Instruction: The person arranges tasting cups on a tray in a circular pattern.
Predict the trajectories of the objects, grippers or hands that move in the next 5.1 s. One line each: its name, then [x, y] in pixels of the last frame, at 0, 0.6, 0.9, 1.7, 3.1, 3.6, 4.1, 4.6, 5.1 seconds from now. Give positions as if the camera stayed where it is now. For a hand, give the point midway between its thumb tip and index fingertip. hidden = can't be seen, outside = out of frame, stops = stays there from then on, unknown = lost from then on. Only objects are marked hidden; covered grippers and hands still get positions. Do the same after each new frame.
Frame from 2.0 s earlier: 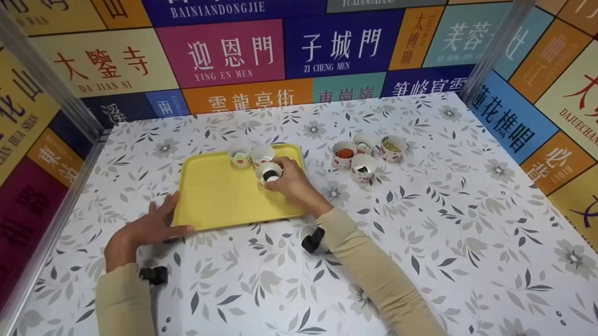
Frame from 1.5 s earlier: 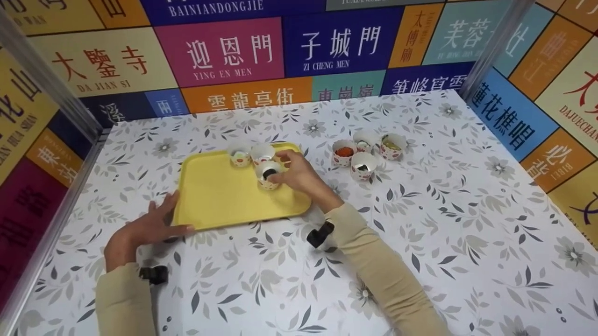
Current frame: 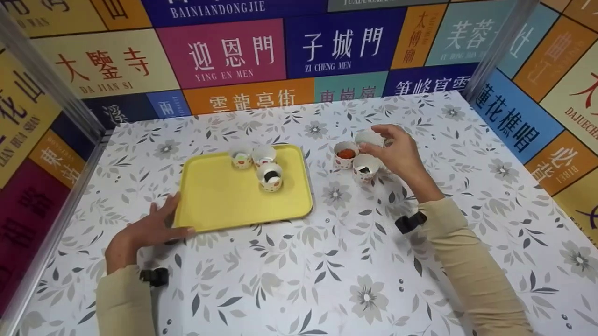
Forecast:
paper cup with yellow-green food: [395, 148] [395, 148] [395, 148] [395, 148] [396, 149] [397, 149] [398, 147] [398, 140] [387, 136]
right hand: [371, 132] [401, 131] [405, 132] [403, 133] [399, 140] [400, 137] [402, 134] [401, 126] [390, 121]

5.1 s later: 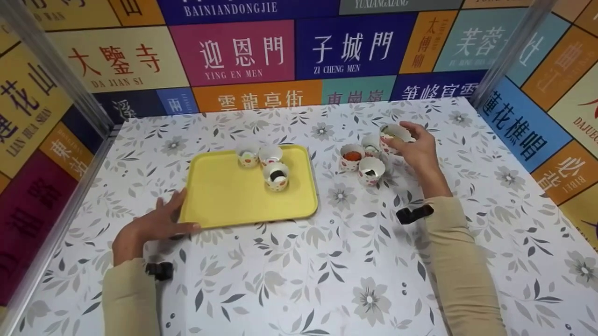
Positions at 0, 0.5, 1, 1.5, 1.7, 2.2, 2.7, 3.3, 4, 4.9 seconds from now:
paper cup with yellow-green food: [394, 139] [369, 141] [345, 151] [319, 166] [306, 174] [281, 189] [266, 198] [261, 198] stops
right hand: [397, 125] [371, 128] [346, 140] [319, 157] [307, 166] [282, 183] [268, 192] [266, 190] [273, 185] [313, 161]

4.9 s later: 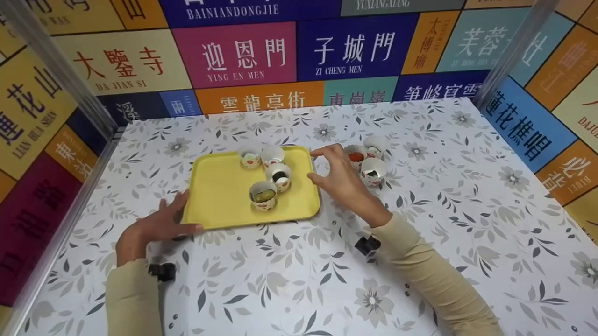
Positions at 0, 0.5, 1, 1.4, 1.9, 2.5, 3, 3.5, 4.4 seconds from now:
right hand: [315, 162] [349, 157] [369, 148] [382, 150] [384, 160] [377, 165] [376, 164] [375, 163] [370, 164]

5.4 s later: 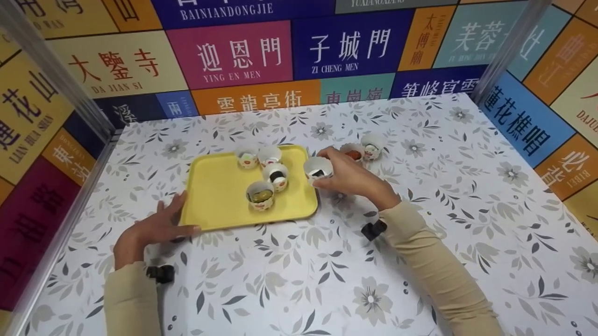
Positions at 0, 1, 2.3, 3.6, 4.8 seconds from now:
paper cup with triangular rice ball: [319, 171] [272, 172] [231, 181] [233, 194] [234, 194]
right hand: [321, 166] [277, 166] [233, 176] [241, 183] [289, 150]

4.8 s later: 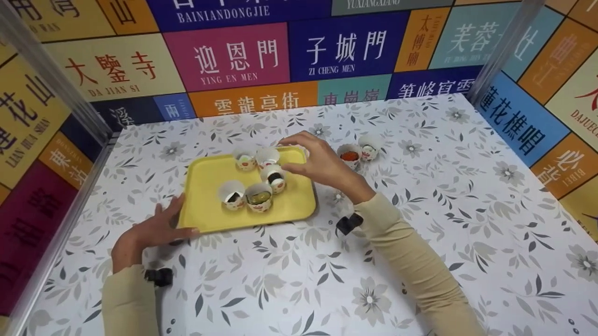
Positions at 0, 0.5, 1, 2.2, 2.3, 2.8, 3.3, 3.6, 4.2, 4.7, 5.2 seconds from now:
paper cup with white and green food: [369, 147] [369, 147] [369, 147] [369, 147] [369, 147] [369, 147] [370, 147] [371, 146] [372, 137] [373, 127] [351, 129]
right hand: [286, 151] [319, 137] [346, 123] [378, 135] [379, 136] [377, 140] [376, 140] [378, 139] [377, 130] [376, 121] [355, 123]

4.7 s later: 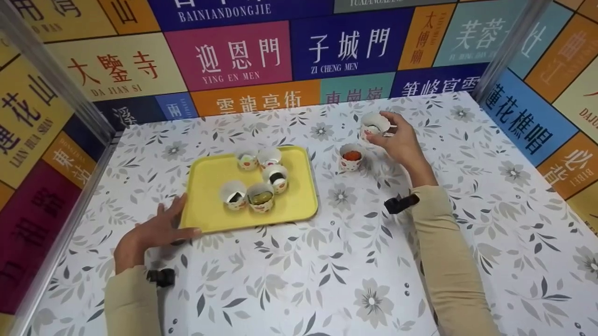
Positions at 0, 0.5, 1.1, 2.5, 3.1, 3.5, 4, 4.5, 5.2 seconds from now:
paper cup with white and green food: [376, 127] [353, 129] [325, 145] [227, 165] [221, 161] [217, 166] [217, 174] [217, 179] [219, 182]
right hand: [379, 120] [357, 122] [325, 138] [233, 159] [226, 155] [223, 160] [225, 168] [226, 172] [228, 171]

